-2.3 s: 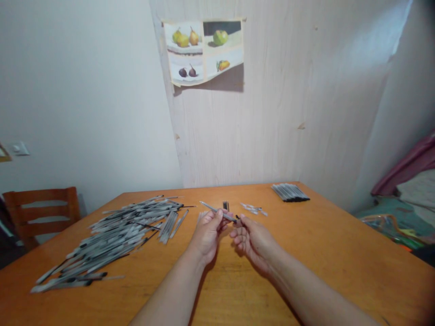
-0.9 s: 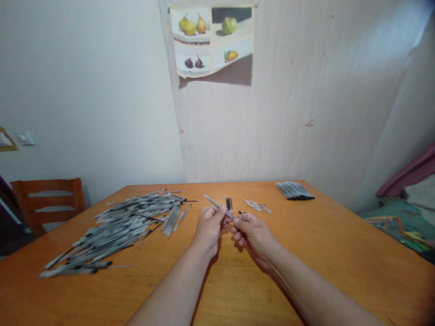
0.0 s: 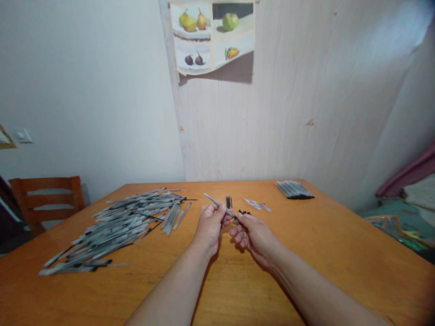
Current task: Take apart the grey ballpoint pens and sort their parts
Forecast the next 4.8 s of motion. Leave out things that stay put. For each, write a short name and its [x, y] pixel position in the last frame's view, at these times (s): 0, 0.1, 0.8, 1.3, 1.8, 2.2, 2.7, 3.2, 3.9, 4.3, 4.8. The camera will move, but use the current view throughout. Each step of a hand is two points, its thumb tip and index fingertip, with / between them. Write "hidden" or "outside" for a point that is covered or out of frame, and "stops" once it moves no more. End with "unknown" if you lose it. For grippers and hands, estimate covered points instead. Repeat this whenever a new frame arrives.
grey translucent pen barrel: [219, 205] [219, 205] [219, 206] [216, 208] [210, 207] [209, 206] [209, 207] [211, 207] [215, 207] [192, 202] [191, 202]
small black pen tip: [235, 217] [234, 217] [234, 218] [234, 220] [247, 214] [257, 216] [255, 218] [254, 219] hidden hidden hidden
thin black ink refill: hidden hidden hidden hidden hidden hidden hidden hidden [232, 221] [225, 216] [234, 207]
left hand: [226, 205]/[226, 210] [227, 205]/[226, 211] [227, 205]/[225, 210] [223, 205]/[221, 211] [214, 204]/[214, 208] [213, 204]/[214, 208] [214, 205]/[215, 209] [216, 206]/[217, 210] [221, 206]/[221, 210] [196, 197]/[197, 203] [195, 196]/[196, 202]
right hand: [237, 215]/[234, 223] [235, 217]/[235, 224] [235, 216]/[233, 226] [232, 223]/[237, 222] [245, 214]/[247, 215] [258, 218]/[258, 220] [256, 218]/[256, 219] [258, 214]/[256, 216] [237, 224]/[239, 229] [243, 227]/[245, 233] [246, 216]/[248, 221]

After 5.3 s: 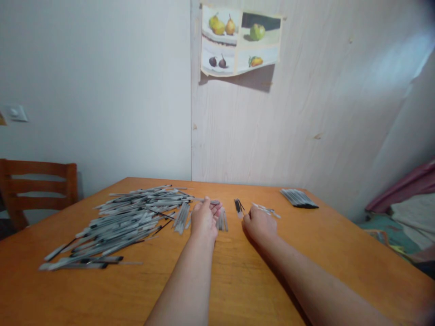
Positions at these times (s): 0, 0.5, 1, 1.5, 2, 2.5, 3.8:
grey translucent pen barrel: [207, 201] [207, 200] [207, 201] [207, 201] [204, 196] [209, 210] [210, 217]
left hand: [210, 197]/[211, 201] [210, 195]/[212, 201] [211, 197]/[213, 201] [211, 198]/[213, 201] [213, 194]/[213, 201] [213, 216]/[208, 220] [207, 219]/[206, 222]

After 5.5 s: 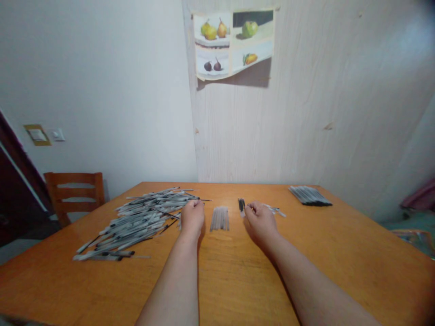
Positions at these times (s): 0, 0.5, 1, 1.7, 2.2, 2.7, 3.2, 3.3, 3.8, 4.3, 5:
grey translucent pen barrel: hidden hidden hidden [189, 211] [207, 196] [233, 185] [222, 194] [221, 193] [218, 194] [217, 194] [215, 195]
clear pen cap: hidden hidden hidden hidden hidden [235, 205] [231, 209] [231, 209] [226, 209] stops
small black pen tip: hidden hidden hidden hidden [212, 182] [231, 166] [213, 179] [213, 178] [212, 178] [209, 179] [207, 181]
left hand: [202, 202]/[204, 206] [175, 194]/[175, 194] [190, 217]/[191, 219] [191, 220]/[191, 220] [204, 206]/[204, 214] [237, 198]/[233, 204] [225, 195]/[228, 196] [225, 195]/[228, 196] [221, 195]/[223, 198] [220, 193]/[222, 198] [217, 194]/[220, 198]
right hand: [248, 209]/[247, 214] [246, 209]/[245, 214] [246, 210]/[245, 215] [246, 209]/[245, 214] [245, 207]/[244, 214] [237, 202]/[232, 207] [232, 209]/[227, 213] [232, 208]/[227, 212] [224, 210]/[222, 216] [222, 208]/[222, 217] [220, 209]/[222, 217]

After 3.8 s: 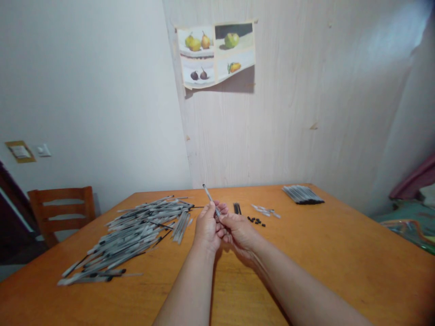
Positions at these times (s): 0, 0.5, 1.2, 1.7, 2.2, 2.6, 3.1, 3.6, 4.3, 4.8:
grey translucent pen barrel: [211, 201] [210, 201] [208, 202] [194, 207] [198, 204] [203, 204] [209, 200] [229, 201] [232, 199] [218, 203]
clear pen cap: [220, 216] [218, 215] [218, 215] [230, 209] [272, 212] [274, 214] [274, 214] hidden hidden hidden
small black pen tip: [204, 186] [201, 187] [199, 189] [182, 199] [186, 193] [192, 192] [202, 187] [232, 189] [233, 200] [234, 209]
left hand: [214, 201]/[217, 204] [213, 200]/[216, 205] [210, 201]/[213, 205] [196, 204]/[200, 205] [202, 204]/[205, 205] [207, 204]/[210, 205] [217, 204]/[218, 206] [230, 211]/[233, 212] [229, 207]/[227, 209] [224, 202]/[226, 205]
right hand: [218, 217]/[217, 223] [216, 216]/[217, 224] [213, 216]/[216, 225] [227, 209]/[229, 215] [275, 214]/[275, 218] [275, 217]/[278, 220] [279, 212]/[278, 215] [253, 198]/[252, 201] [247, 202]/[248, 201] [240, 205]/[236, 213]

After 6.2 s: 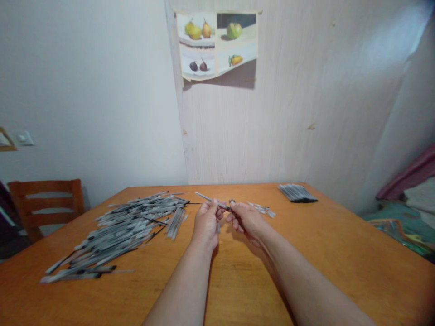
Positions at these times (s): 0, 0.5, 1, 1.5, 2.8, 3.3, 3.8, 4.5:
small black pen tip: [229, 209] [228, 211] [228, 211] [227, 212] hidden hidden [259, 220] hidden
left hand: [218, 198]/[218, 205] [218, 199]/[218, 206] [218, 200]/[217, 207] [216, 200]/[217, 206] [210, 202]/[210, 206] [210, 203]/[211, 207] [211, 203]/[212, 208] [214, 202]/[214, 208]
right hand: [230, 203]/[229, 212] [227, 208]/[229, 213] [228, 207]/[229, 213] [228, 213]/[230, 214] unknown

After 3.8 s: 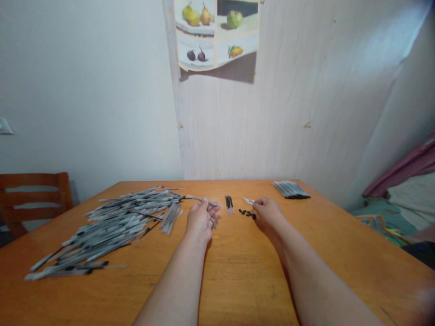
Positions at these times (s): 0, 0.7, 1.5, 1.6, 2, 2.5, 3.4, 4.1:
grey translucent pen barrel: [204, 201] [204, 201] [191, 200] [191, 199] [192, 200] [193, 199] [190, 196] [195, 212]
thin black ink refill: hidden [223, 211] [232, 200] stops
left hand: [207, 198]/[209, 203] [210, 198]/[210, 204] [194, 192]/[198, 200] [194, 191]/[198, 200] [197, 192]/[199, 200] [197, 193]/[201, 200] [197, 200]/[197, 205] [198, 218]/[197, 223]
right hand: [254, 206]/[255, 211] [228, 213]/[228, 216] [243, 212]/[245, 216] [242, 213]/[243, 217] [235, 211]/[240, 216] [233, 210]/[238, 215] [238, 208]/[240, 216] [232, 209]/[235, 216]

